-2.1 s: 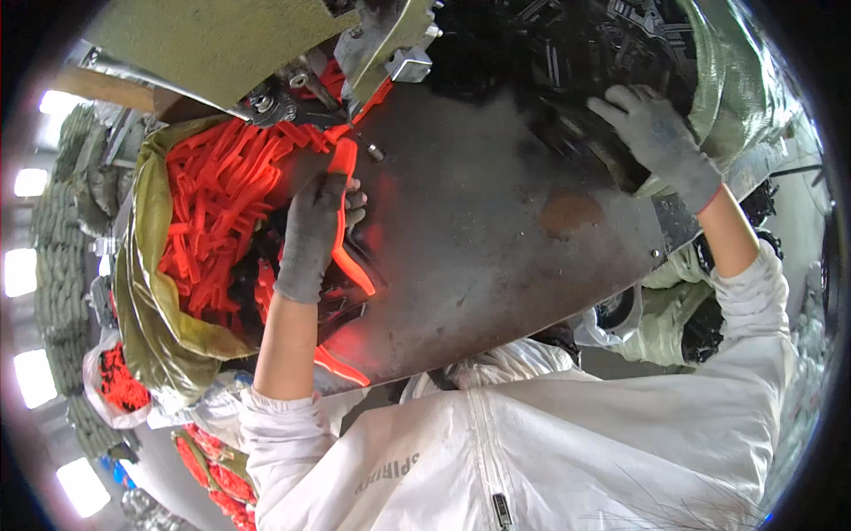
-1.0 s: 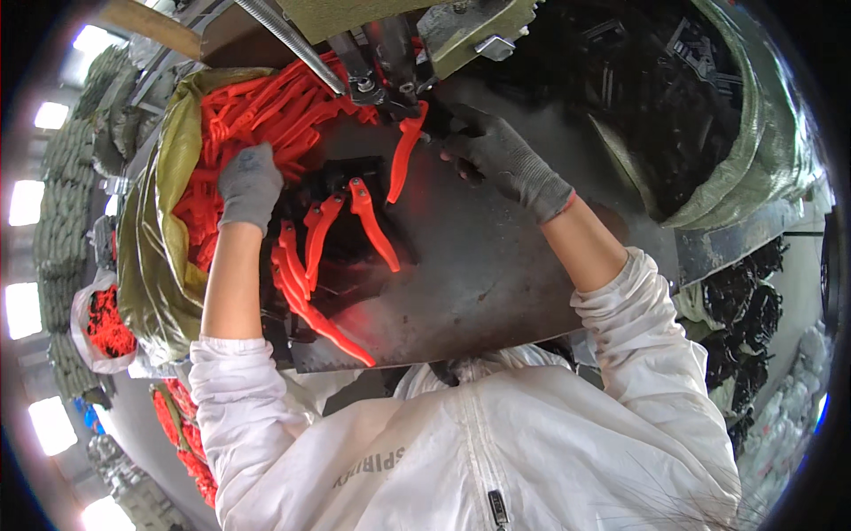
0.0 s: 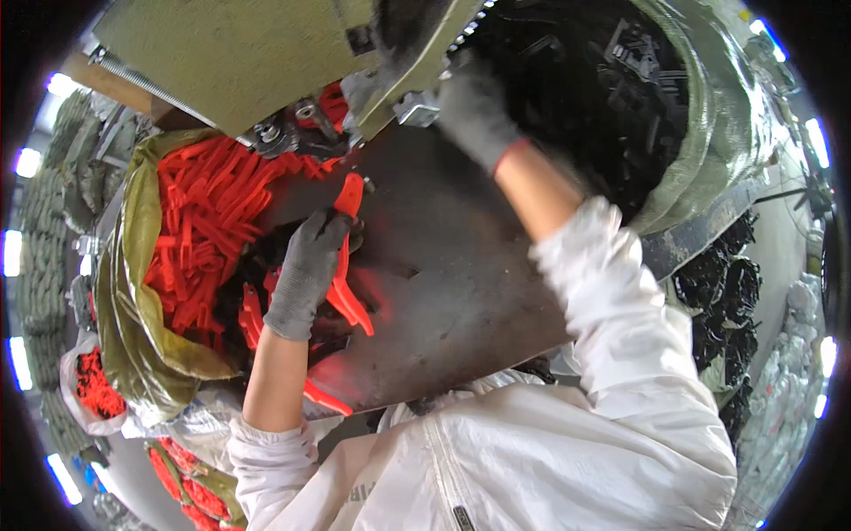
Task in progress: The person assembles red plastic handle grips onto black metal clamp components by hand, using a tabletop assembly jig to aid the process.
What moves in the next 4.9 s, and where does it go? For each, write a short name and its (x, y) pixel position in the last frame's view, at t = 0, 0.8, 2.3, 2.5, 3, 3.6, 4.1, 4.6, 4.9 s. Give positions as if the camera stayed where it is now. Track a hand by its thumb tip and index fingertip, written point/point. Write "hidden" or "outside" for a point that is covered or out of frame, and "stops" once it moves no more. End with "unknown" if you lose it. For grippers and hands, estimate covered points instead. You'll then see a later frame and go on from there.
red plastic handle: (346, 219) (344, 201) (326, 279) (326, 279) (326, 279) (326, 279) (326, 279) hidden hidden
red plastic handle: hidden hidden (357, 225) (360, 212) (346, 196) (353, 215) (367, 218) (350, 252) (271, 246)
black clamp body: (379, 214) (371, 267) hidden hidden hidden hidden hidden hidden hidden
black clamp body: hidden (379, 166) (368, 277) (368, 277) (368, 277) (368, 277) (368, 277) hidden hidden
black clamp body: hidden hidden hidden hidden (391, 158) (385, 178) (383, 180) (359, 202) (273, 218)
bunch of red and black clamps: (286, 312) (286, 312) (286, 312) (286, 312) (286, 312) (286, 312) (286, 312) (276, 302) (248, 291)
left hand: (345, 216)/(353, 214) (351, 180)/(361, 188) (366, 216)/(370, 218) (366, 230)/(356, 220) (353, 177)/(362, 181) (203, 290)/(211, 278) (269, 398)/(287, 384) (243, 344)/(235, 331) (260, 321)/(251, 314)
right hand: (439, 92)/(440, 75) (391, 181)/(381, 149) (444, 128)/(447, 120) (514, 75)/(515, 77) (418, 180)/(408, 141) (394, 194)/(387, 168) (401, 203)/(394, 175) (379, 238)/(367, 208) (281, 251)/(268, 208)

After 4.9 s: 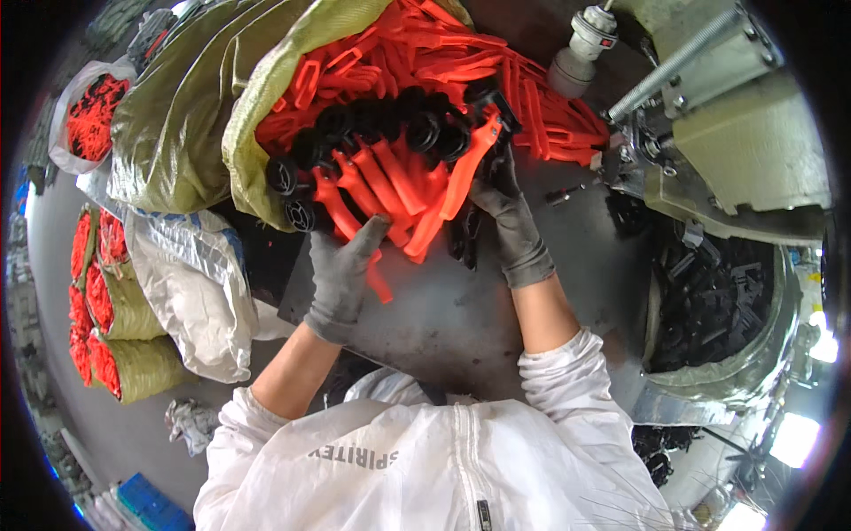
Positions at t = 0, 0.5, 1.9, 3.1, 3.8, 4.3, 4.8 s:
red plastic handle: hidden hidden hidden (606, 229) (649, 253) (642, 251) (631, 262)
black clamp body: hidden hidden hidden hidden (676, 258) (657, 241) (649, 250)
bunch of red and black clamps: (392, 179) (412, 191) (210, 320) hidden hidden hidden hidden
white woven sack: (193, 292) (193, 292) (178, 315) (354, 335) stops
left hand: (381, 219)/(366, 200) (356, 187)/(388, 166) (205, 338)/(199, 339) (546, 203)/(537, 206) (588, 194)/(577, 206) (491, 115)/(511, 102) (533, 170)/(520, 145)
right hand: (479, 185)/(488, 136) (478, 200)/(466, 166) (261, 351)/(255, 343) (640, 220)/(641, 193) (608, 228)/(605, 198) (591, 222)/(587, 196) (587, 240)/(580, 217)

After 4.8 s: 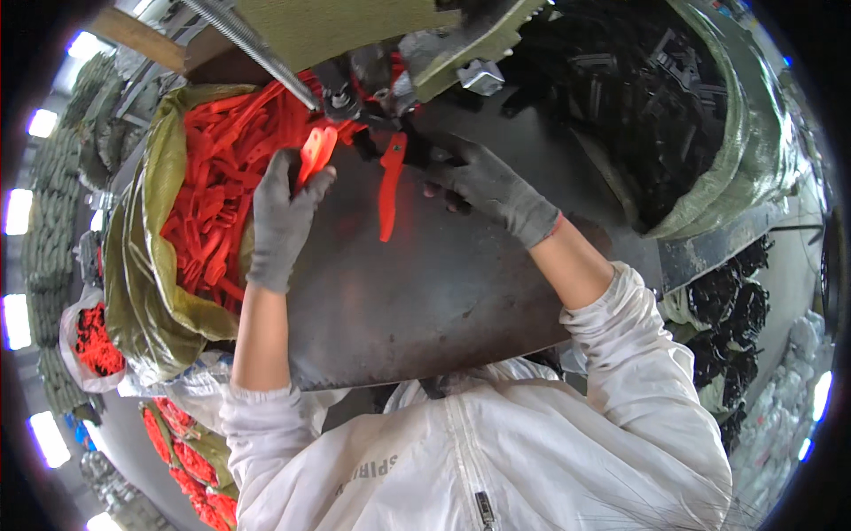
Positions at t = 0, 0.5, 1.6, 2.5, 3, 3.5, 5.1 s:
red plastic handle: (390, 186) (330, 342) stops
red plastic handle: (312, 159) (363, 203) (383, 176) (387, 187) (389, 198) (350, 295) (350, 295)
red plastic handle: hidden hidden hidden (294, 173) (357, 187) (362, 192) (403, 187)
black clamp body: (420, 150) (362, 300) stops
black clamp body: hidden hidden (417, 141) (415, 150) (420, 155) (375, 247) (375, 247)
left hand: (327, 169)/(308, 160) (381, 208)/(377, 199) (364, 164)/(366, 168) (305, 185)/(285, 166) (368, 199)/(358, 172) (364, 205)/(366, 198) (283, 191)/(270, 166)
right hand: (429, 173)/(419, 155) (471, 75)/(471, 68) (430, 164)/(420, 129) (425, 167)/(420, 137) (427, 175)/(424, 155) (525, 67)/(516, 42) (435, 177)/(428, 151)

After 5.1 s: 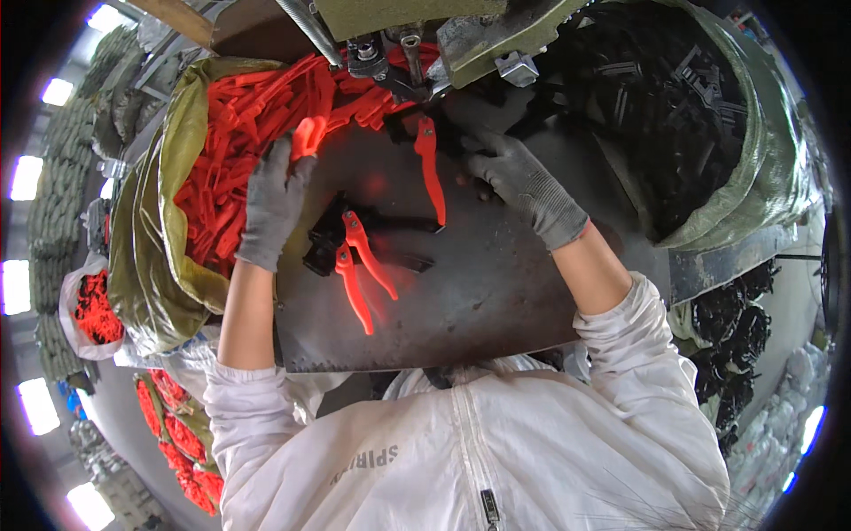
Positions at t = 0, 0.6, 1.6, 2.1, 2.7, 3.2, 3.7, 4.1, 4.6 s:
red plastic handle: (431, 170) (368, 249) stops
red plastic handle: (306, 141) (403, 183) (405, 159) (415, 165) (387, 232) stops
red plastic handle: hidden hidden hidden hidden (242, 217) (394, 173) (399, 154) (410, 160) (416, 170)
black clamp body: (452, 138) (401, 221) (401, 221) (401, 221) hidden hidden hidden hidden hidden
black clamp body: hidden (536, 127) (444, 129) (450, 139) (415, 209) stops
black clamp body: hidden hidden hidden hidden hidden (572, 82) (447, 125) (453, 131) (445, 139)
left hand: (309, 165)/(298, 139) (413, 175)/(414, 168) (282, 175)/(278, 176) (253, 216)/(251, 212) (252, 218)/(254, 210) (405, 164)/(414, 172) (409, 136)/(420, 144) (304, 154)/(300, 141) (243, 177)/(231, 162)
right hand: (463, 163)/(457, 139) (505, 150)/(519, 145) (469, 160)/(460, 124) (472, 164)/(461, 130) (488, 159)/(482, 131) (574, 112)/(575, 90) (468, 143)/(463, 109) (463, 154)/(457, 123) (460, 161)/(454, 131)

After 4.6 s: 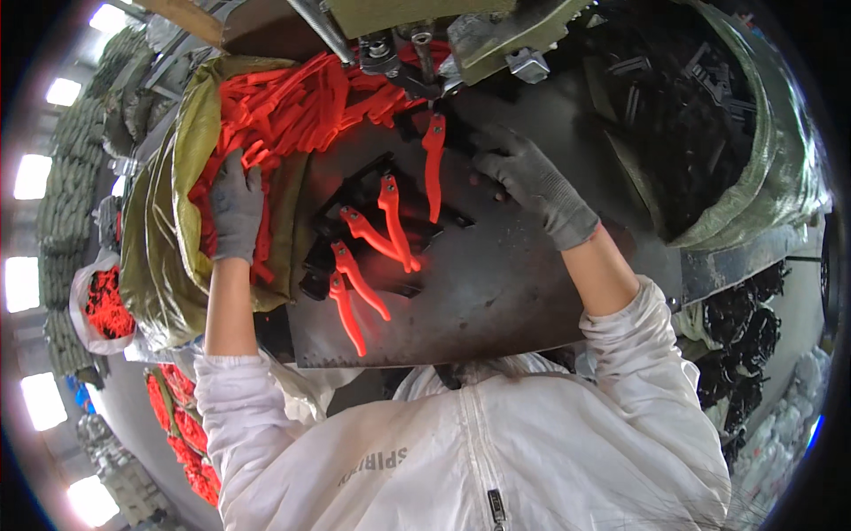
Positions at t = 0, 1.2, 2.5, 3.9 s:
red plastic handle: (433, 167) (400, 240) (400, 240) hidden
red plastic handle: hidden (418, 146) (445, 172) (348, 219)
red plastic handle: hidden hidden (377, 153) (454, 168)
black clamp body: hidden (489, 111) (477, 145) hidden
left hand: (259, 171)/(246, 157) (424, 130)/(436, 135) (391, 174)/(363, 141) (449, 191)/(441, 182)
right hand: (477, 158)/(471, 129) (500, 119)/(498, 102) (480, 157)/(473, 131) (616, 146)/(622, 132)

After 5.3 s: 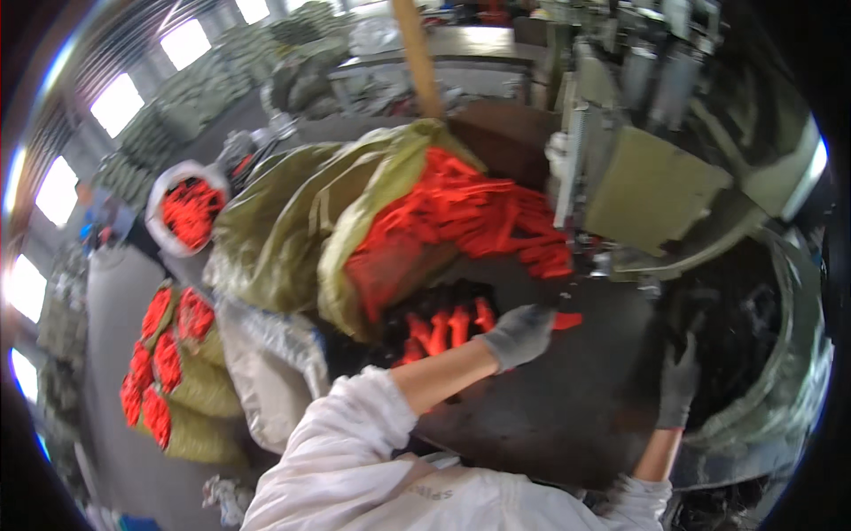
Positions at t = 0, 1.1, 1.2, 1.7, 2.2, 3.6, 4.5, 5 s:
red plastic handle: (560, 321) (579, 324) (585, 331) (573, 322) (572, 321) (574, 322) (566, 302) (560, 309)
black clamp body: hidden hidden hidden hidden hidden (659, 383) (609, 300) (594, 303)
left hand: (549, 341)/(547, 332) (565, 334)/(568, 330) (562, 342)/(565, 336) (563, 330)/(570, 311) (565, 330)/(565, 316) (565, 332)/(567, 317) (576, 291)/(577, 300) (547, 298)/(541, 291)
right hand: (679, 351)/(695, 337) (727, 373)/(731, 348) (732, 377)/(736, 357) (701, 385)/(708, 363) (674, 389)/(695, 365) (653, 384)/(661, 373) (618, 311)/(617, 293) (594, 321)/(594, 298)

